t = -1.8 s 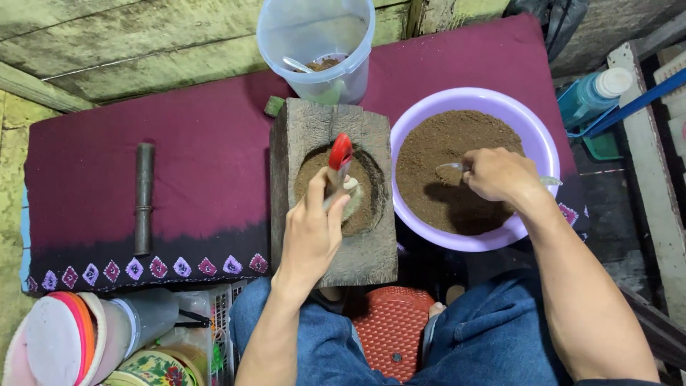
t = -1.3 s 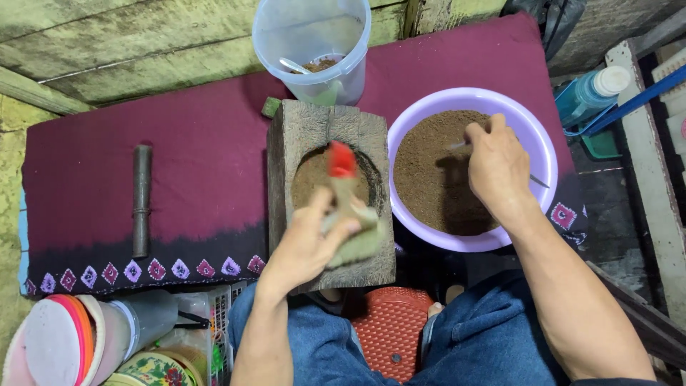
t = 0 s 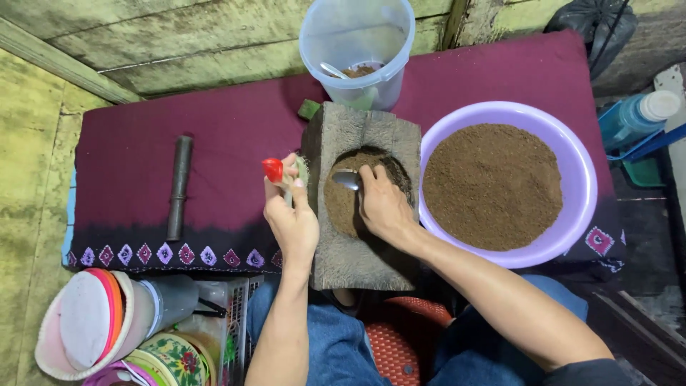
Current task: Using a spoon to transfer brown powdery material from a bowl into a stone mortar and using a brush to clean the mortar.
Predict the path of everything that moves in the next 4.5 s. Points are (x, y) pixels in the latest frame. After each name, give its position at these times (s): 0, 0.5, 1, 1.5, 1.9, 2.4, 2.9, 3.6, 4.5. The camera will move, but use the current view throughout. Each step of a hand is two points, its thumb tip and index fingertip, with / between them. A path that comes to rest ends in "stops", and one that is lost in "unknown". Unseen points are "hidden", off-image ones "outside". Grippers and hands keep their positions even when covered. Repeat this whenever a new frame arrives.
metal spoon: (375, 189) (390, 198) (370, 195) (383, 196) (365, 204) (376, 191) (376, 224) (377, 224) (385, 217)
left hand: (297, 183)/(298, 178) (294, 183)/(294, 182) (317, 178)/(296, 181) (320, 179)/(297, 180) stops
right hand: (368, 193)/(364, 183) (386, 206)/(382, 191) (358, 198)/(356, 194) (377, 195)/(374, 188) (355, 205)/(354, 199) (365, 187)/(367, 184) (374, 215)/(367, 219) (374, 220)/(363, 218) (388, 217)/(377, 217)

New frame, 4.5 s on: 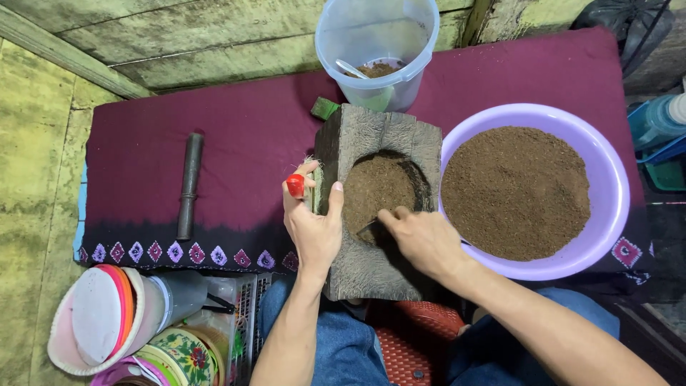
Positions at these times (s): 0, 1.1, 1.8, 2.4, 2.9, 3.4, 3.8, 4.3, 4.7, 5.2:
metal spoon: (401, 223) (409, 171) (405, 173) (404, 172) (407, 172) (420, 201) (420, 202) (432, 220) (408, 212) (441, 188)
left hand: (339, 184)/(316, 190) (347, 189)/(317, 189) (346, 190)/(318, 188) (347, 190)/(320, 188) (347, 191)/(320, 191) (348, 192)/(320, 192) stops
right hand: (403, 223)/(392, 222) (401, 170)/(402, 154) (399, 174)/(399, 158) (400, 168)/(393, 156) (399, 166)/(393, 153) (400, 192)/(403, 186) (413, 187)/(407, 185) (414, 223)/(412, 217) (395, 210)/(387, 207) (416, 188)/(418, 183)

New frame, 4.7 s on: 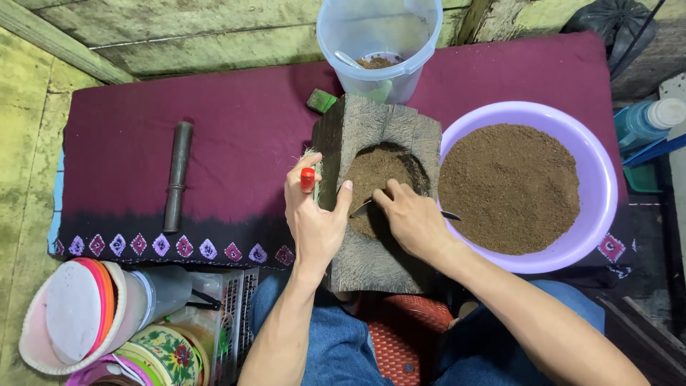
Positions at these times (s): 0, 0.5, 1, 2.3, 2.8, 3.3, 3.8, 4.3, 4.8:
paintbrush with red-tipped handle: (311, 180) (314, 179) (313, 177) (311, 221) (396, 180) (364, 188) (318, 176) (330, 176) (335, 178)
metal spoon: (403, 206) (436, 183) (438, 190) (451, 197) (533, 187) (538, 166) (438, 185) (445, 208) (446, 216)
left hand: (349, 184)/(322, 181) (353, 183)/(324, 183) (353, 183)/(323, 181) (350, 218)/(332, 205) (396, 196)/(391, 178) (379, 183)/(372, 184) (326, 172)/(331, 179) (336, 177)/(343, 182) (333, 184)/(350, 184)
right hand: (390, 204)/(382, 201) (411, 182)/(413, 177) (413, 193)/(412, 195) (425, 204)/(430, 204) (507, 183)/(502, 177) (525, 164)/(513, 153) (423, 174)/(418, 174) (428, 203)/(422, 197) (429, 206)/(417, 207)

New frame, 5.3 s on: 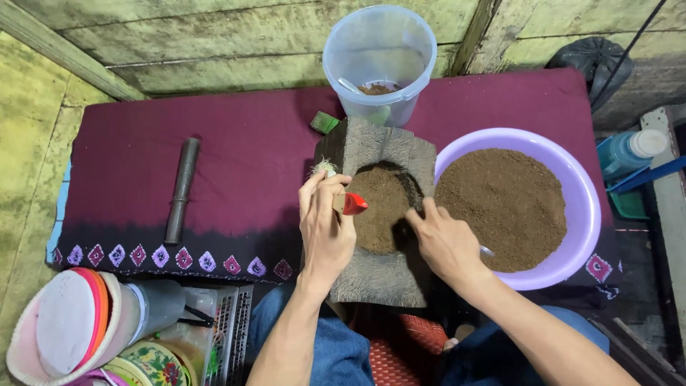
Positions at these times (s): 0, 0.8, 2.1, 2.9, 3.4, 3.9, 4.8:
metal spoon: (444, 234) (436, 236) (385, 212) (399, 215) (416, 232) (400, 233) (414, 235)
left hand: (345, 195)/(349, 197) (358, 196)/(347, 196) (344, 192)/(343, 192) (348, 183)/(348, 190) (352, 185)/(348, 193) (357, 186)/(346, 194) (359, 187)/(347, 192)
right hand: (426, 223)/(417, 218) (419, 226)/(409, 232) (370, 208)/(369, 207) (387, 208)/(384, 205) (408, 226)/(393, 222) (397, 224)/(378, 221) (403, 227)/(394, 229)

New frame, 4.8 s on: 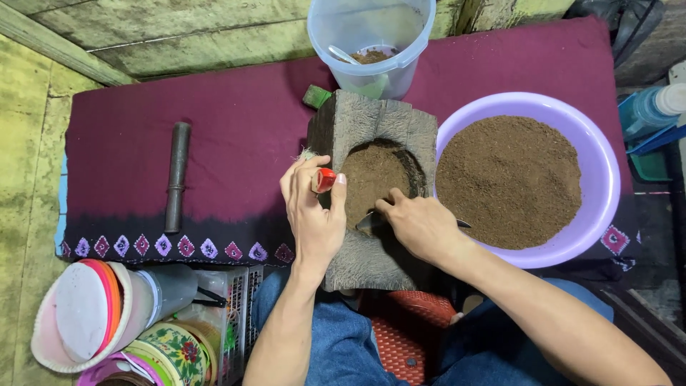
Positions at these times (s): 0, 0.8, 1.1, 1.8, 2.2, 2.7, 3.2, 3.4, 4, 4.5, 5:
paintbrush with red-tipped handle: (317, 174) (318, 173) (316, 173) (318, 174) (317, 175) (316, 174) (300, 210) (352, 237) (382, 179) (308, 177) (321, 177)
metal spoon: (411, 218) (404, 209) (399, 207) (435, 187) (433, 203) (426, 210) (426, 203) (461, 196) (540, 180) (424, 201) (427, 201)
left hand: (345, 174)/(333, 180) (345, 175)/(333, 179) (343, 176)/(332, 179) (347, 178)/(333, 182) (348, 178)/(333, 181) (351, 179)/(331, 182) (314, 200)/(321, 211) (369, 250)/(349, 224) (376, 189)/(389, 171) (304, 182)/(322, 185) (320, 185)/(334, 185)
right hand: (398, 210)/(390, 212) (397, 197)/(388, 195) (376, 200)/(367, 197) (415, 185)/(410, 182) (417, 202)/(408, 205) (407, 217)/(417, 221) (405, 219)/(415, 214) (427, 205)/(430, 199) (528, 172)/(520, 164) (417, 197)/(409, 187) (415, 198)/(407, 195)

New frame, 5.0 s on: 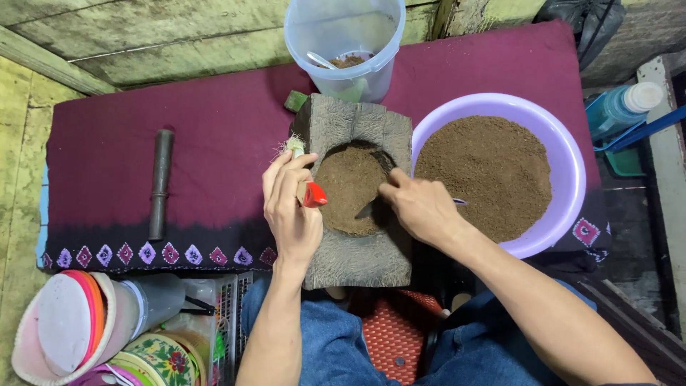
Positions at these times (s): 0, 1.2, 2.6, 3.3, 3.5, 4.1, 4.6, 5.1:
paintbrush with red-tipped handle: (302, 177) (305, 179) (329, 218) (312, 194) (292, 205) (286, 214) (298, 215) (299, 214)
metal spoon: (409, 200) (413, 203) (478, 193) (511, 178) (474, 173) (420, 179) (434, 211) (426, 212)
left hand: (302, 185)/(316, 184) (309, 186)/(323, 187) (359, 218)/(330, 195) (337, 180)/(315, 190) (314, 187)/(304, 206) (304, 193)/(305, 214) (314, 193)/(319, 217) (317, 192)/(322, 218)
right hand: (398, 197)/(390, 195) (397, 199)/(394, 203) (453, 193)/(454, 188) (494, 165)/(482, 162) (454, 156)/(444, 149) (400, 173)/(387, 162) (423, 201)/(404, 190) (427, 212)/(405, 191)

